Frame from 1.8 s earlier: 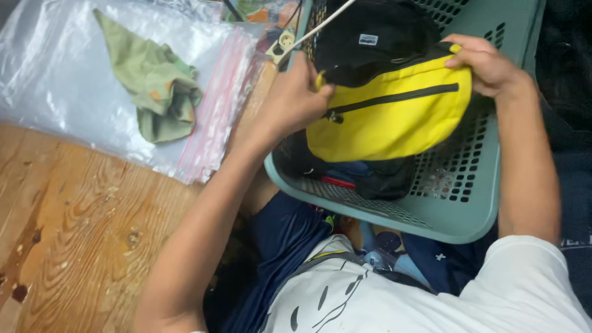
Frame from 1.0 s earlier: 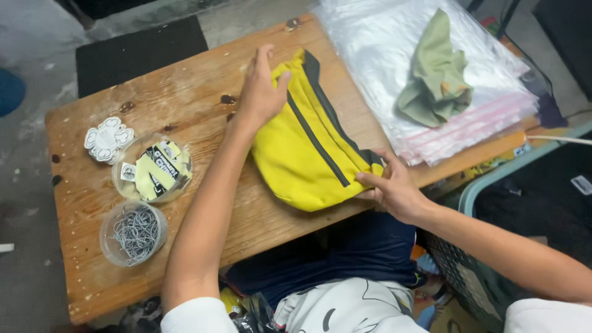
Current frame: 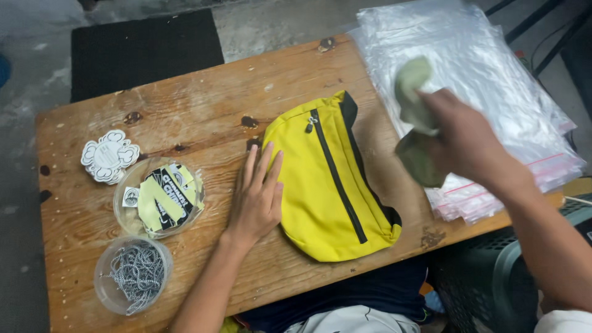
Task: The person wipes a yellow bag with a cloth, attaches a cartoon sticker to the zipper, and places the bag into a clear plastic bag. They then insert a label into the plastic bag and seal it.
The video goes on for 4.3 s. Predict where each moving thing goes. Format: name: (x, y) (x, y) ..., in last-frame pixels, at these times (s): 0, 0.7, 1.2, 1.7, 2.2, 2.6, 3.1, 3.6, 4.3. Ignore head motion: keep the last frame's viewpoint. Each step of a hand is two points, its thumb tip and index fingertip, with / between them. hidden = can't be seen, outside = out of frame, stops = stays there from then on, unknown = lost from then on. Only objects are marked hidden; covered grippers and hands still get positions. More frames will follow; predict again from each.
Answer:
yellow zippered bag: (328, 180) (323, 196) (325, 194) (325, 198) (320, 168) (325, 189) (317, 189) (311, 188) (319, 167)
green cloth: (418, 120) (278, 103) (293, 108) (306, 155) (311, 214) (321, 90) (383, 253) (349, 192) (318, 208)
left hand: (279, 182)/(283, 153) (277, 190)/(277, 158) (277, 190)/(278, 160) (280, 188)/(279, 171) (280, 193)/(284, 161) stops
right hand: (426, 146)/(415, 97) (303, 115)/(294, 87) (312, 136)/(299, 117) (325, 163)/(308, 146) (323, 254)/(308, 243) (336, 130)/(328, 103) (391, 281)/(401, 287) (359, 222)/(354, 200) (338, 256)/(321, 231)

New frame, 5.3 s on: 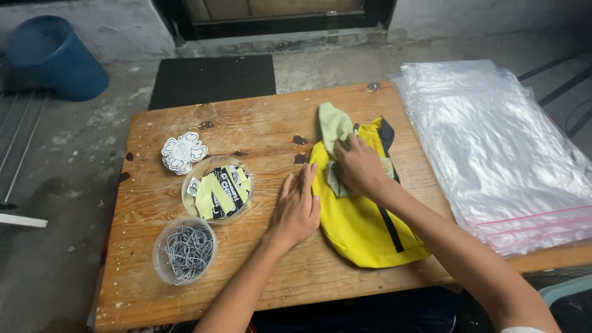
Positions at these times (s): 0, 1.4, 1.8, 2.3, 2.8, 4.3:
yellow zippered bag: (365, 208) (359, 183) (355, 169) (354, 189) (357, 192) (364, 195)
green cloth: (338, 139) (365, 253) (375, 208) (382, 189) (399, 232) (385, 121)
left hand: (317, 197)/(313, 163) (336, 213)/(337, 186) (353, 220)/(348, 186) (349, 232)/(344, 190) (346, 237)/(348, 196) (327, 179)/(313, 157)
right hand: (338, 164)/(338, 147) (388, 275)/(378, 262) (397, 240)/(379, 222) (395, 218)/(386, 201) (417, 271)/(404, 249) (403, 101)/(405, 84)

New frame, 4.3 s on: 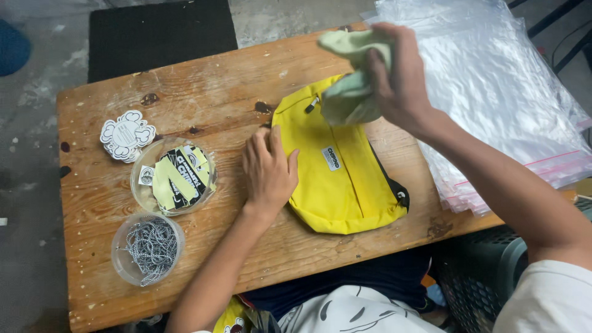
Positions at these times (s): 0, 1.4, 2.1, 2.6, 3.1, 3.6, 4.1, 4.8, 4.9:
yellow zippered bag: (338, 165) (339, 173) (331, 153) (338, 186) (342, 176) (325, 154) (326, 144) (334, 158) (332, 157)
green cloth: (356, 79) (304, 134) (329, 212) (323, 167) (330, 146) (362, 189) (338, 195) (355, 264) (336, 251)
left hand: (297, 150)/(277, 128) (285, 157)/(280, 126) (282, 156)/(278, 126) (306, 172)/(304, 153) (308, 171)/(306, 149) stops
right hand: (376, 52)/(378, 28) (302, 117)/(302, 111) (328, 228)/(315, 221) (320, 161)/(308, 140) (330, 128)/(327, 115) (357, 174)/(357, 169) (341, 181)/(335, 162) (361, 266)/(358, 255) (348, 247)/(342, 237)

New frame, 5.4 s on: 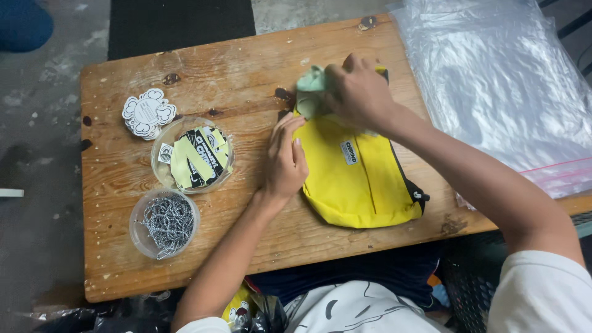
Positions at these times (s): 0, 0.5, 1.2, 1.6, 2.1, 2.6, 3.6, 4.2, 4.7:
yellow zippered bag: (353, 157) (350, 142) (354, 167) (354, 170) (354, 151) (359, 141) (336, 128) (359, 120) (347, 114)
green cloth: (316, 91) (322, 174) (315, 110) (320, 102) (329, 219) (330, 199) (398, 92) (341, 194) (370, 158)
left hand: (296, 140)/(303, 122) (290, 139)/(299, 114) (312, 151)/(301, 118) (311, 149)/(298, 114) (299, 146)/(300, 116) (323, 159)/(325, 132) (330, 150)/(325, 155) (351, 137)/(354, 147) (358, 134)/(358, 140)
right hand: (323, 94)/(333, 82) (334, 212)/(318, 206) (316, 131)/(313, 115) (325, 120)/(332, 96) (347, 241)/(339, 242) (346, 208)/(335, 185) (411, 117)/(422, 93) (330, 222)/(324, 216) (351, 207)/(346, 175)

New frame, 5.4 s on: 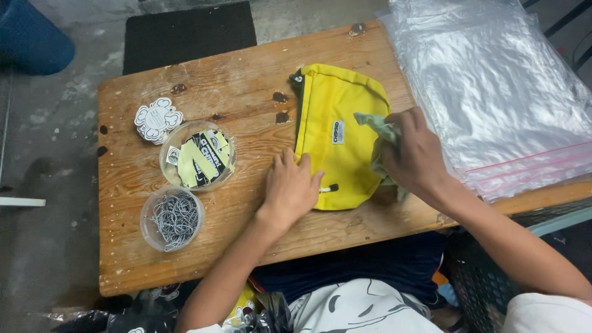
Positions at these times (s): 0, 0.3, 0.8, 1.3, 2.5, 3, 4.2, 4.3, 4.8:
yellow zippered bag: (340, 137) (348, 146) (329, 133) (336, 135) stops
green cloth: (384, 143) (424, 134) (382, 171) (519, 86) hidden hidden (504, 105) stops
cartoon crossbones tag: (158, 118) (158, 118) (158, 118) (158, 118) (158, 118) (156, 119) (312, 144) (330, 142) (346, 158)
small metal ball chain: hidden hidden hidden hidden hidden (132, 120) (338, 145) (387, 155) (366, 154)
left hand: (321, 177)/(306, 163) (365, 183)/(348, 192) (312, 169)/(291, 146) (372, 195)/(349, 165) (103, 183)/(112, 177) (129, 146)/(132, 139) (306, 146)/(312, 147) (331, 145)/(332, 144) (355, 158)/(356, 155)
right hand: (388, 142)/(391, 120) (444, 123)/(461, 119) (390, 194)/(388, 159) (516, 82)/(560, 31) (170, 194)/(174, 188) (90, 85)/(111, 91) (342, 159)/(341, 151) (382, 132)/(372, 130) (368, 154)/(362, 150)

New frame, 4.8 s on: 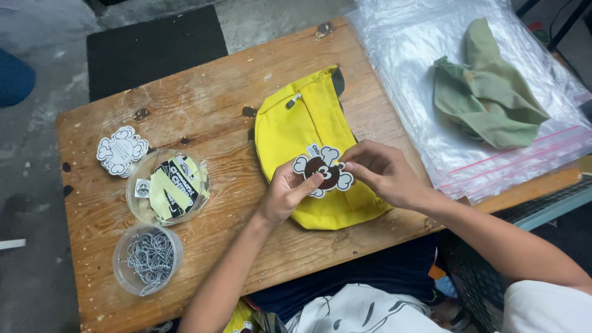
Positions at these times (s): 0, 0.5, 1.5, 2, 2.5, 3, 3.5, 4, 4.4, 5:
cartoon crossbones tag: (323, 171) (323, 172) (323, 169) (325, 172) (336, 189) (324, 177) stops
small metal ball chain: (343, 165) (343, 166) (343, 166) (357, 159) (368, 179) (373, 163) (380, 171) (389, 170) stops
left hand: (330, 174)/(331, 171) (328, 173)/(330, 173) (327, 171)/(331, 171) (328, 178)/(317, 156) (335, 193)/(325, 161) (360, 172)/(374, 160) (379, 177)/(377, 174) (389, 172)/(391, 172) (384, 168)/(385, 169) (383, 175)/(389, 174)
right hand: (345, 165)/(339, 161) (342, 166)/(336, 162) (349, 167)/(342, 155) (369, 150)/(365, 151) (383, 169)/(385, 165) (379, 173)/(378, 162) (387, 166)/(389, 149) (401, 188)/(392, 172) (392, 183)/(391, 181) (396, 170)/(398, 170)

